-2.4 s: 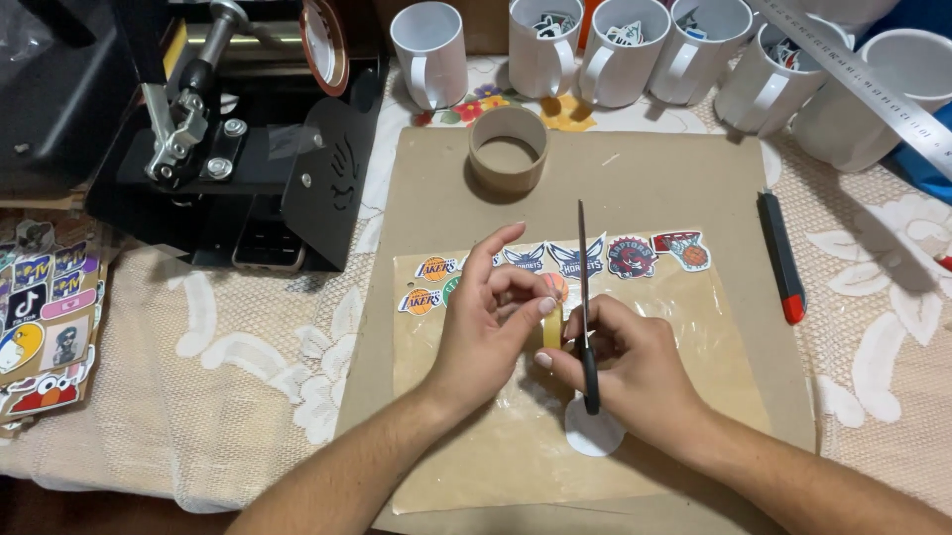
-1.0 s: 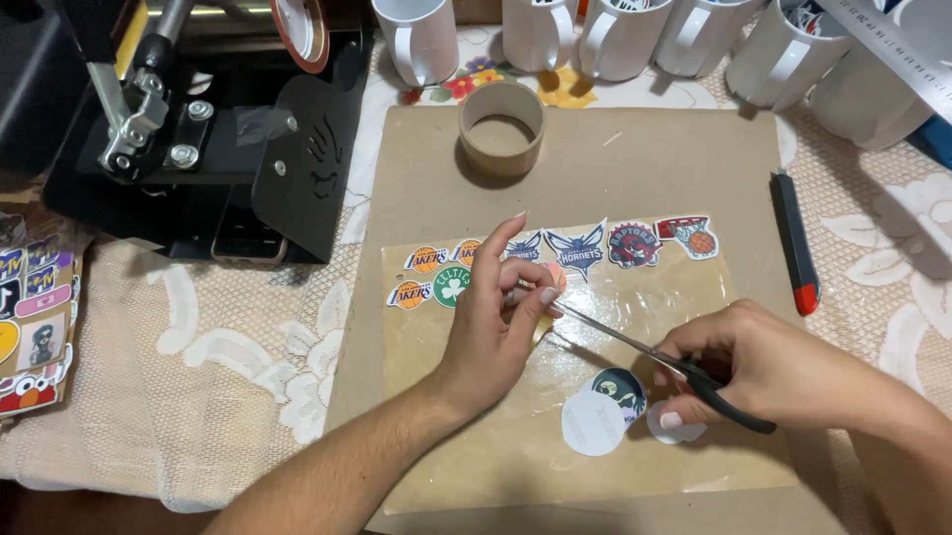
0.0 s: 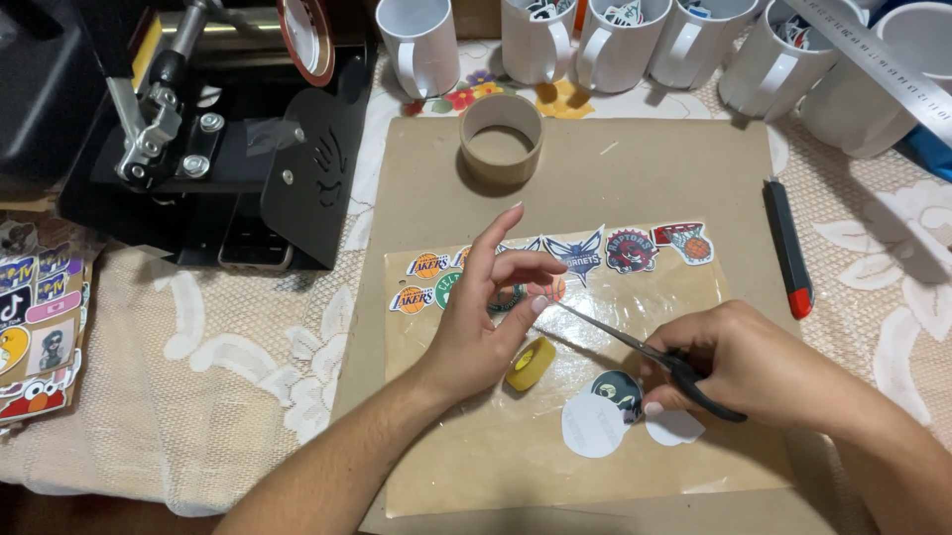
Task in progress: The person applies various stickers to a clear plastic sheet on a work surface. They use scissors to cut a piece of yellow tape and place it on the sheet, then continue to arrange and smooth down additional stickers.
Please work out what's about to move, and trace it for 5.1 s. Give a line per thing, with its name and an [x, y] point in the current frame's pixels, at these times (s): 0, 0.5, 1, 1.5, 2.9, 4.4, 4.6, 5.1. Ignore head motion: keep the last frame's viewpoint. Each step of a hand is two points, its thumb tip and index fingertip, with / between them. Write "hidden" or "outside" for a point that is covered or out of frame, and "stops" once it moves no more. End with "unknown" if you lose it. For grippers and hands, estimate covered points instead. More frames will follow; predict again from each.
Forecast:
black-handled scissors: [652, 352] [666, 304] stops
round blue-haired face sticker: [592, 425] [592, 425] [592, 425] [592, 425] [592, 425] [588, 426] [590, 424] [622, 406]
left hand: [545, 295]/[520, 210] [549, 308]/[511, 222] [571, 356]/[572, 308] [557, 325]/[504, 223] [583, 367]/[561, 280] [548, 322]/[537, 251] [551, 328]/[535, 250] [589, 421]/[592, 294]
right hand: [642, 407]/[651, 386] [709, 335]/[684, 308] [598, 368]/[606, 345] [618, 354]/[621, 355] [601, 378]/[603, 373] [587, 465]/[596, 427] [583, 458]/[597, 423] [647, 427]/[637, 437]

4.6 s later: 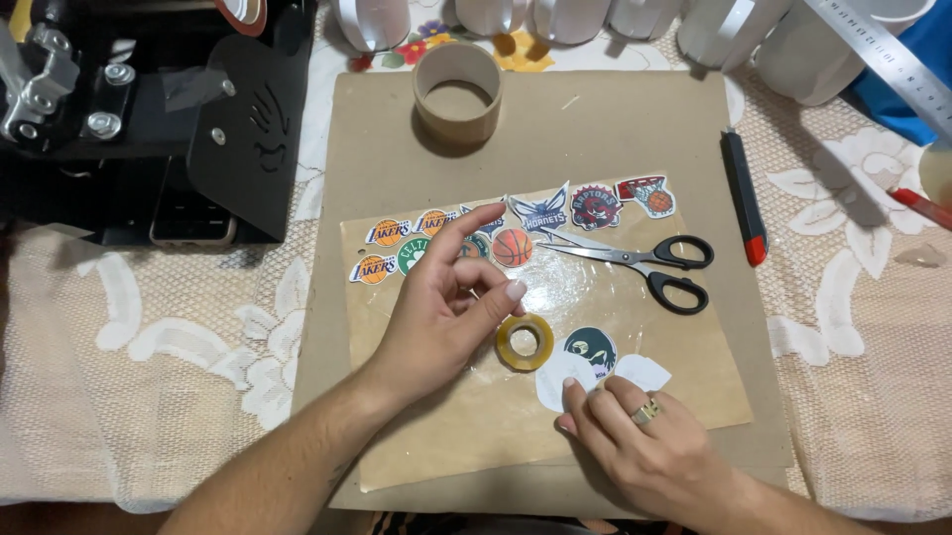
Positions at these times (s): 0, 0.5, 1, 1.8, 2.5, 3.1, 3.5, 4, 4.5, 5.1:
round blue-haired face sticker: [564, 382] [595, 362] [569, 365] [534, 274] [385, 308] [380, 314] [372, 316] [373, 306] stops
left hand: [522, 287]/[502, 208] [564, 378]/[562, 250] [553, 364]/[569, 265] [497, 329]/[442, 203] [388, 387]/[311, 274] [388, 388]/[313, 276] [384, 383]/[357, 300] [416, 352]/[422, 340] [759, 286]/[739, 279] [724, 340]/[737, 254]
right hand: [559, 416]/[571, 380] [620, 381]/[609, 391] [584, 388]/[568, 372] [575, 276]/[565, 270] [390, 281]/[397, 252] [390, 287]/[402, 255] [400, 291]/[407, 265] [477, 323]/[477, 325] [839, 292]/[896, 230] [778, 332]/[802, 344]

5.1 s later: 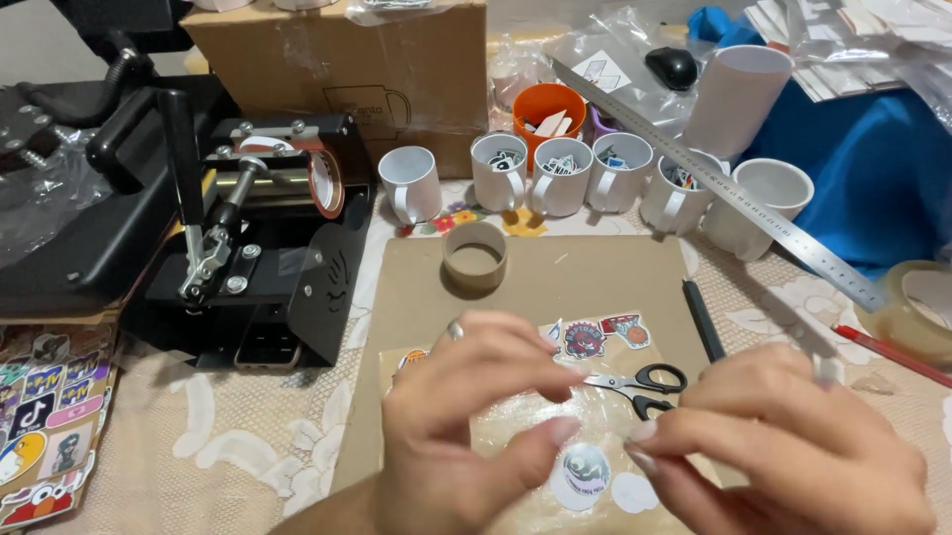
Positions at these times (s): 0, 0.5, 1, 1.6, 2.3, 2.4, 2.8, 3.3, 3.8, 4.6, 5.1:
black-handled scissors: [628, 385] [628, 385] [628, 385] [628, 385] [628, 385] [628, 385] [628, 385] [628, 385] [628, 385] [628, 385] [597, 381]
small black and yellow sticker: [634, 492] [634, 492] [634, 492] [634, 492] [634, 492] [634, 492] [634, 492] [634, 492] [632, 497] [604, 495] [517, 471]
left hand: [576, 421]/[575, 378] [563, 446]/[584, 448] [564, 448]/[582, 440] [578, 401]/[557, 284] [582, 439]/[589, 301] [578, 443]/[598, 313] [593, 490]/[561, 458] [544, 513]/[533, 445] [535, 495]/[533, 407] [606, 496]/[614, 481] [524, 473]/[528, 471]
right hand: [633, 425]/[645, 432] [618, 429]/[624, 443] [607, 428]/[610, 440] [608, 399]/[616, 397] [643, 448]/[629, 418] [652, 422]/[637, 400] [646, 437]/[641, 412] [656, 512]/[669, 488] [651, 515]/[658, 490] [642, 508]/[623, 503] [587, 423]/[590, 384]

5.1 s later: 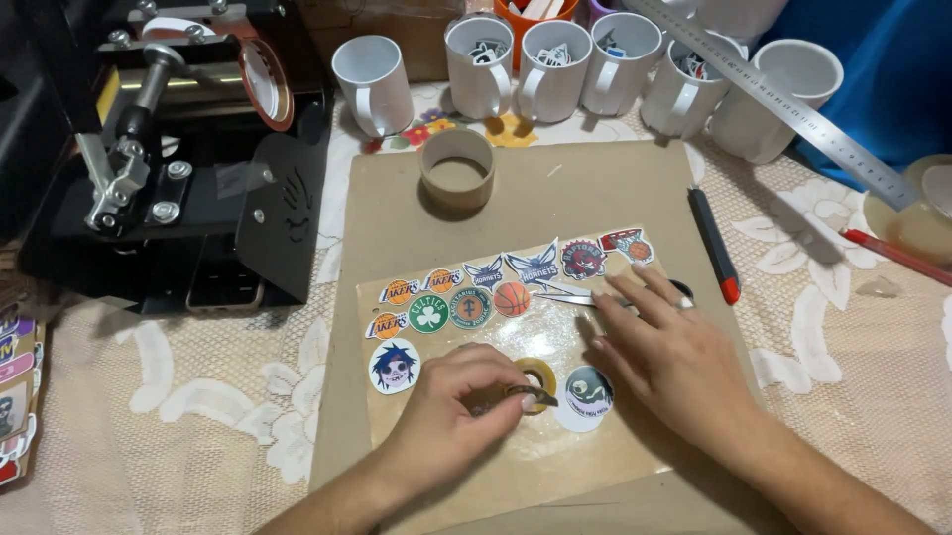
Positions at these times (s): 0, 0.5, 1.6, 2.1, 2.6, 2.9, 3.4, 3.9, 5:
black-handled scissors: [602, 299] [682, 351] stops
small yellow tape roll: [533, 382] [533, 382] [533, 382] [533, 382] [533, 382] [533, 382] [529, 383] [580, 335] [548, 387]
small black and yellow sticker: [521, 395] [541, 402] [429, 349] [431, 347] [429, 351] [437, 352] stops
left hand: [531, 398]/[535, 395] [543, 423]/[560, 400] [458, 445]/[417, 372] [481, 445]/[432, 361] [483, 440]/[438, 359] [484, 432]/[442, 349] [474, 390]/[448, 351] [514, 328]/[524, 319] [535, 401]/[532, 371]
right hand: [594, 343]/[596, 302] [632, 421]/[619, 384] [437, 333]/[451, 311] [438, 335]/[451, 313] [490, 291]/[510, 294] [552, 364]/[556, 367] [520, 418]/[518, 353] [619, 342]/[562, 300] [578, 388]/[562, 366]

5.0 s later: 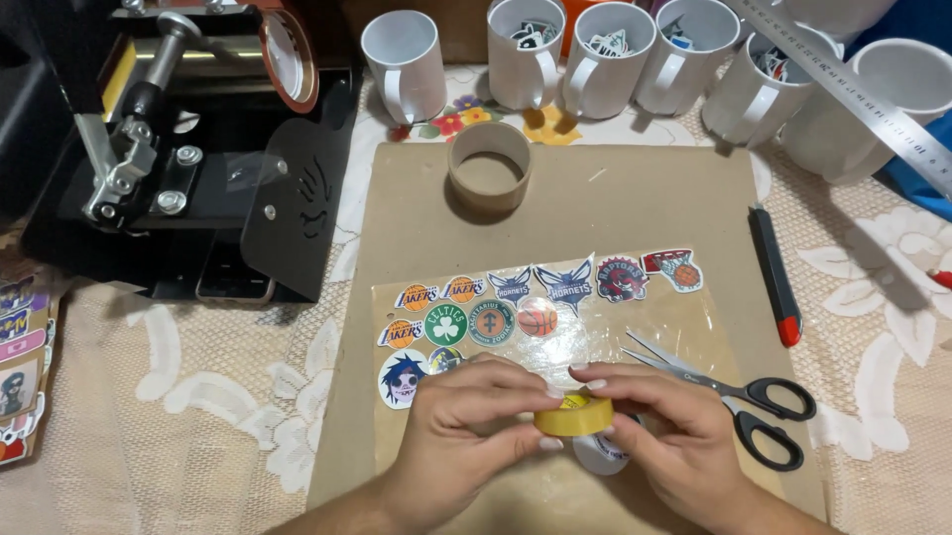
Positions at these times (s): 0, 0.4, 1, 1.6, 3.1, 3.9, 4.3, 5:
small yellow tape roll: [573, 415] [574, 413] [583, 415] [582, 417] [569, 402] [566, 395] [565, 397] [569, 407]
left hand: [559, 433]/[558, 401] [552, 420]/[554, 391] [564, 424]/[560, 392] [559, 417]/[562, 404] [561, 405]/[572, 373] [559, 400]/[570, 376] [553, 395]/[567, 378] [561, 419]/[567, 397]
right hand: [607, 420]/[591, 393] [607, 425]/[599, 399] [592, 434]/[601, 400] [580, 438]/[592, 398] [581, 431]/[590, 413] [581, 428]/[580, 410] [580, 435]/[581, 410] [601, 440]/[596, 421]

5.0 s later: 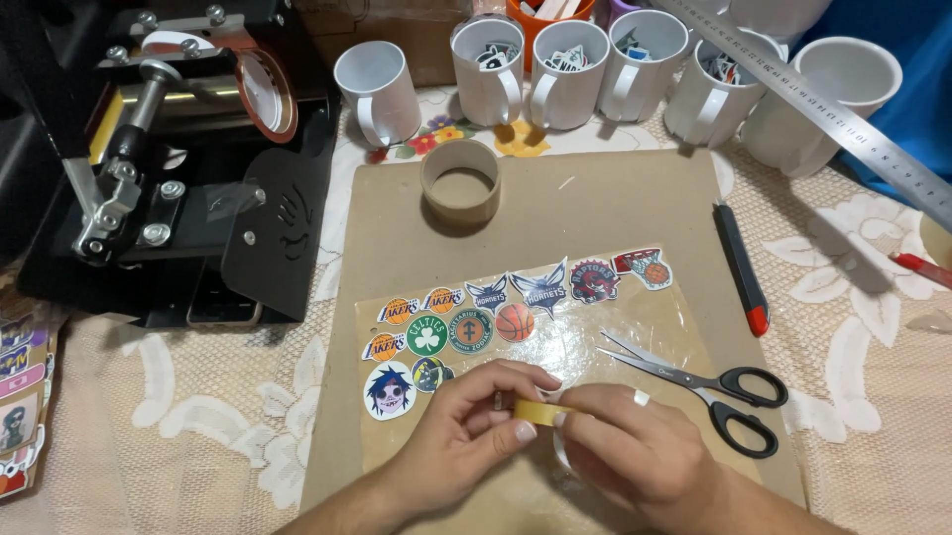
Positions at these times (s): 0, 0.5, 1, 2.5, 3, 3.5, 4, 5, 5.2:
small yellow tape roll: [540, 413] [544, 418] [547, 431] [547, 437] [550, 442] [551, 445] [551, 444] [543, 434] [552, 424]
left hand: [532, 425]/[537, 403] [557, 466]/[513, 391] [542, 436]/[550, 414] [545, 445]/[549, 420] [545, 450]/[553, 425] [547, 450]/[555, 427] [546, 451]/[554, 426] [528, 446]/[534, 411] [530, 421]/[541, 388]
right hand: [570, 444]/[566, 424] [558, 456]/[561, 424] [556, 451]/[567, 440] [557, 461]/[583, 455] [557, 466]/[571, 452] [562, 468]/[582, 465] [558, 467]/[578, 459] [571, 489]/[573, 417] [575, 456]/[560, 433]

